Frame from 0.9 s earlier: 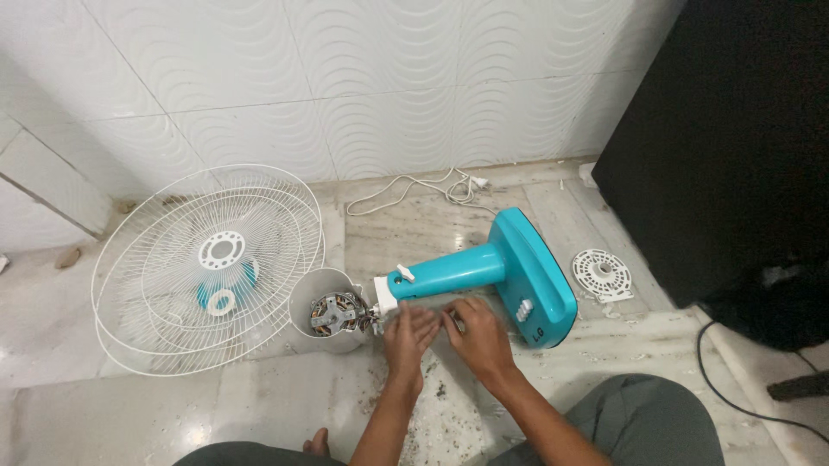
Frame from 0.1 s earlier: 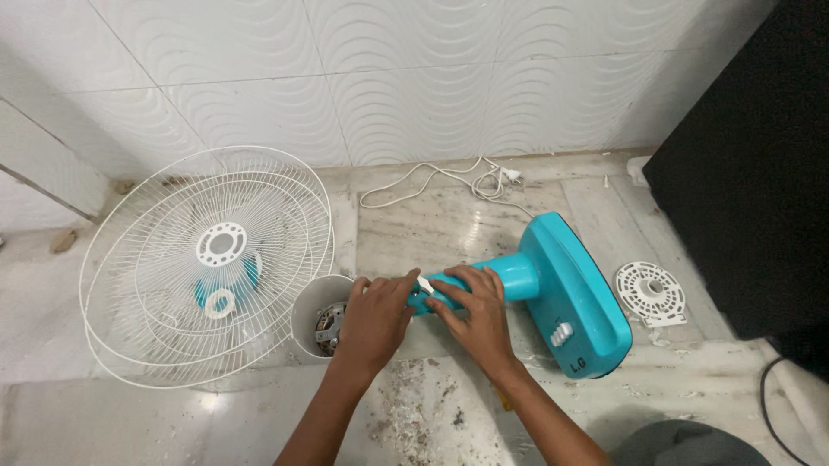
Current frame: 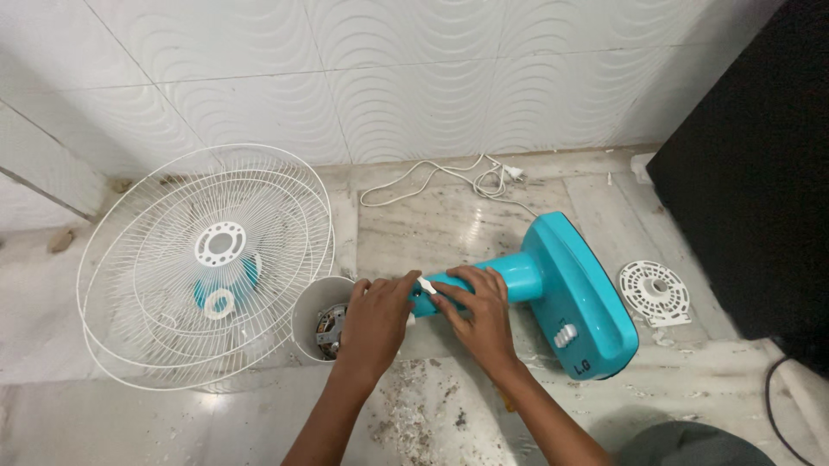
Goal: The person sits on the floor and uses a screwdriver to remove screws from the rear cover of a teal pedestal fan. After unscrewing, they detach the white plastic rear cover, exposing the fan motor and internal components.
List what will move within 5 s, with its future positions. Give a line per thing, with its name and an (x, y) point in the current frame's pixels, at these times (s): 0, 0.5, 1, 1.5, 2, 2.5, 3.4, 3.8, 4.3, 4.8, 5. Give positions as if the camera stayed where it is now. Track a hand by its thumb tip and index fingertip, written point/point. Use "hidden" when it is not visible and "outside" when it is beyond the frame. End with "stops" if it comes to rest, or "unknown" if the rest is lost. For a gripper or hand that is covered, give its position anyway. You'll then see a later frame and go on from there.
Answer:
left hand: (410, 305)/(417, 272) (411, 303)/(414, 291) (405, 302)/(413, 290) (402, 300)/(413, 267) (402, 299)/(414, 286) (400, 303)/(418, 267) (403, 297)/(413, 284) (400, 300)/(411, 282) (401, 298)/(413, 272) (405, 296)/(411, 285) (403, 296)/(414, 288)
right hand: (436, 299)/(436, 284) (444, 293)/(443, 280) (446, 297)/(432, 277) (452, 305)/(433, 293) (450, 301)/(434, 279) (460, 312)/(431, 296) (456, 299)/(435, 274) (456, 301)/(437, 276) stops

